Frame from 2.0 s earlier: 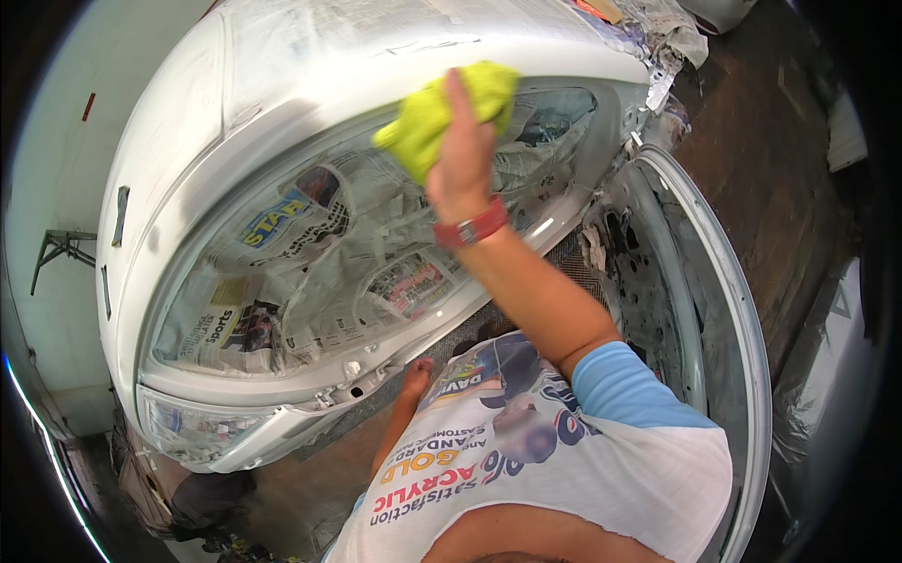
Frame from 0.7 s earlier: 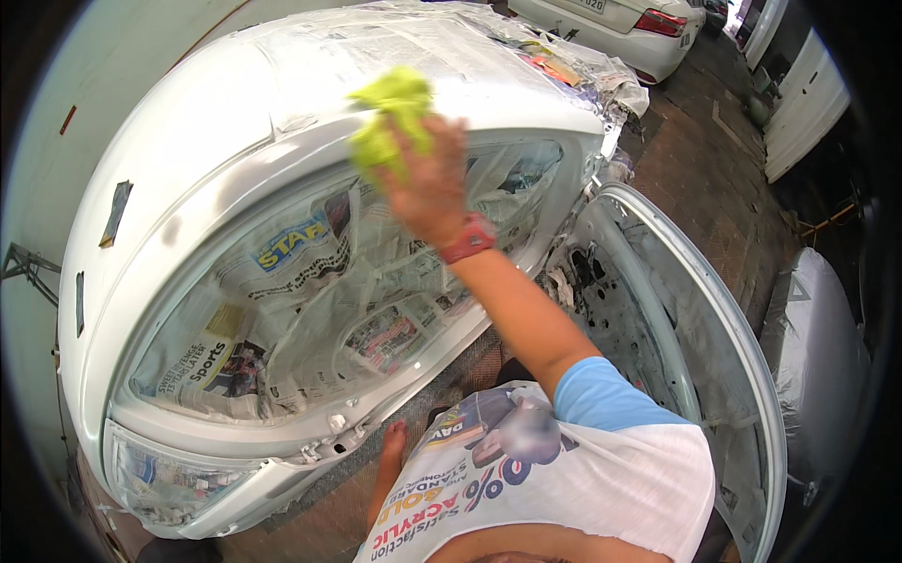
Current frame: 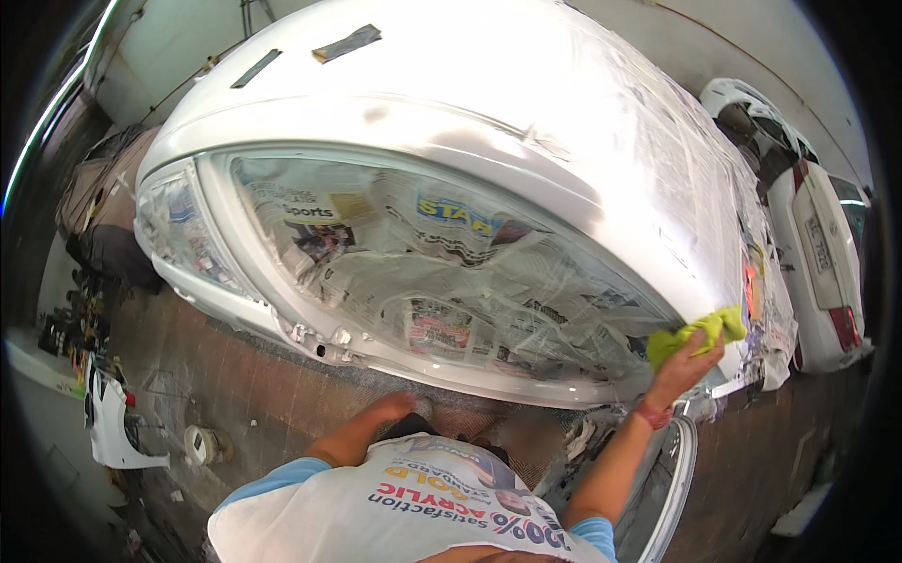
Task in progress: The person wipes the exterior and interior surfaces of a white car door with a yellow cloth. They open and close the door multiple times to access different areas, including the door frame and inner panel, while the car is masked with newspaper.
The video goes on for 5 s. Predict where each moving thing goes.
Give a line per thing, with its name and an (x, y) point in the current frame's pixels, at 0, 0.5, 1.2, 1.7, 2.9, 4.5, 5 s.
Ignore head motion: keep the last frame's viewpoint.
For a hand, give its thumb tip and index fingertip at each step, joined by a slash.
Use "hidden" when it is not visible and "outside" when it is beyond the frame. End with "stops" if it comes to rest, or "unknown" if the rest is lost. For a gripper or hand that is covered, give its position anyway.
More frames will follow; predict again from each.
yellow cloth: (695, 335) (368, 135) (336, 133) (232, 223) hidden (244, 511) (224, 488)
dark gray sandpaper sheet: (257, 68) (257, 68) (274, 62) (171, 184) (222, 485) hidden hidden
folded gray and tan sandpaper: (347, 44) (347, 44) (357, 37) (204, 84) (208, 486) hidden hidden
left hand: (416, 404)/(415, 401) (226, 133)/(217, 117) (264, 79)/(255, 65) (175, 215)/(180, 195) (223, 490)/(224, 492) (188, 415)/(193, 408) (219, 484)/(228, 473)
right hand: (702, 332)/(718, 330) (364, 157)/(364, 131) (311, 79)/(345, 66) (216, 185)/(197, 137) (394, 442)/(415, 433) (249, 520)/(257, 527) (229, 507)/(236, 509)

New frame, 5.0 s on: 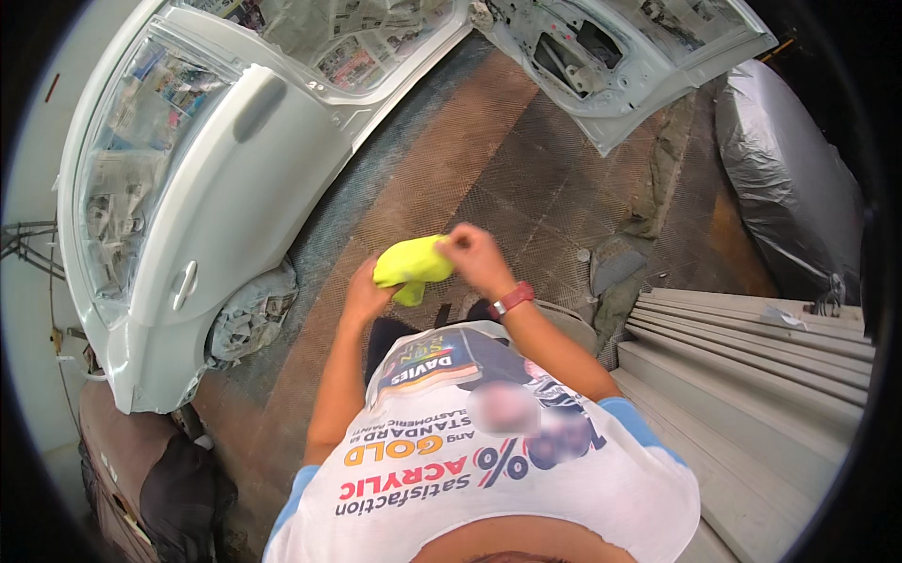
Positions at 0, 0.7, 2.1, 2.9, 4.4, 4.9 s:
yellow cloth: (411, 263) (456, 159) (181, 31) (325, 71) hidden (347, 189)
left hand: (407, 287)/(389, 252) (436, 156)/(448, 163) (343, 131)/(345, 142) (465, 219)/(469, 229) (468, 271)/(474, 271) (418, 400)/(429, 403)
right hand: (441, 249)/(448, 249) (466, 147)/(454, 149) (193, 30)/(182, 29) (327, 74)/(292, 65) (426, 83)/(425, 82) (338, 196)/(334, 200)

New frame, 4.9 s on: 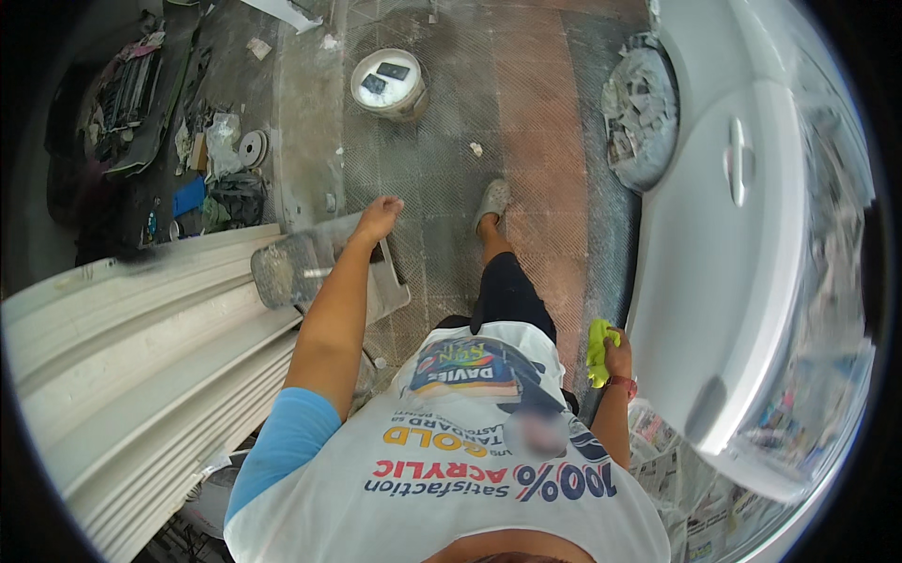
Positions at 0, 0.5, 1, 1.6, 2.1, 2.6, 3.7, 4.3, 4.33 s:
yellow cloth: (599, 352) (586, 245) (511, 331) (481, 240) (453, 301) (421, 376) (413, 439) (471, 476) (478, 479)
folded gray and tan sandpaper: (374, 83) (374, 83) (374, 92) (365, 77) (340, 65) (305, 22) (708, 24) (474, 203) (474, 204)
left hand: (400, 204)/(392, 201) (387, 112)/(372, 110) (394, 110)/(390, 101) (365, 84)/(363, 77) (335, 72)/(334, 61) (318, 22)/(305, 14) (737, 61)/(755, 75) (496, 207)/(497, 187) (498, 209)/(499, 186)
right hand: (605, 341)/(609, 331) (591, 238)/(592, 230) (519, 319)/(526, 319) (487, 230)/(498, 229) (461, 292)/(477, 291) (432, 375)/(443, 381) (424, 443)/(425, 447) (482, 480)/(487, 482) (487, 482)/(494, 484)

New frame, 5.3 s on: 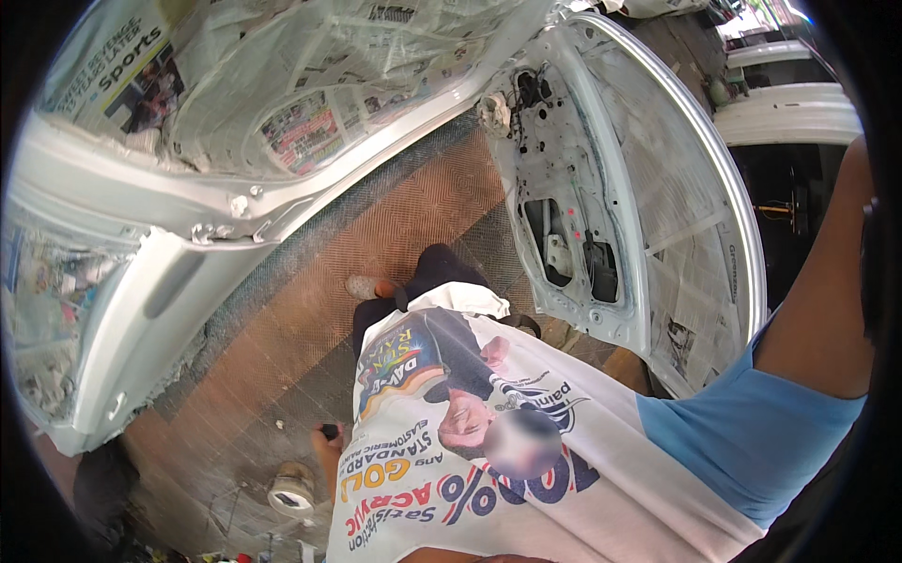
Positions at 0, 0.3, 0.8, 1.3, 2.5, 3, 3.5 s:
folded gray and tan sandpaper: (328, 432) (273, 410) (388, 416) (365, 474) (192, 224) (180, 213) (162, 217)
left hand: (316, 422)/(318, 421) (261, 402)/(253, 401) (370, 413)/(374, 411) (366, 480)/(352, 482) (201, 197)/(197, 227) (190, 176)/(183, 211) (175, 173)/(160, 207)

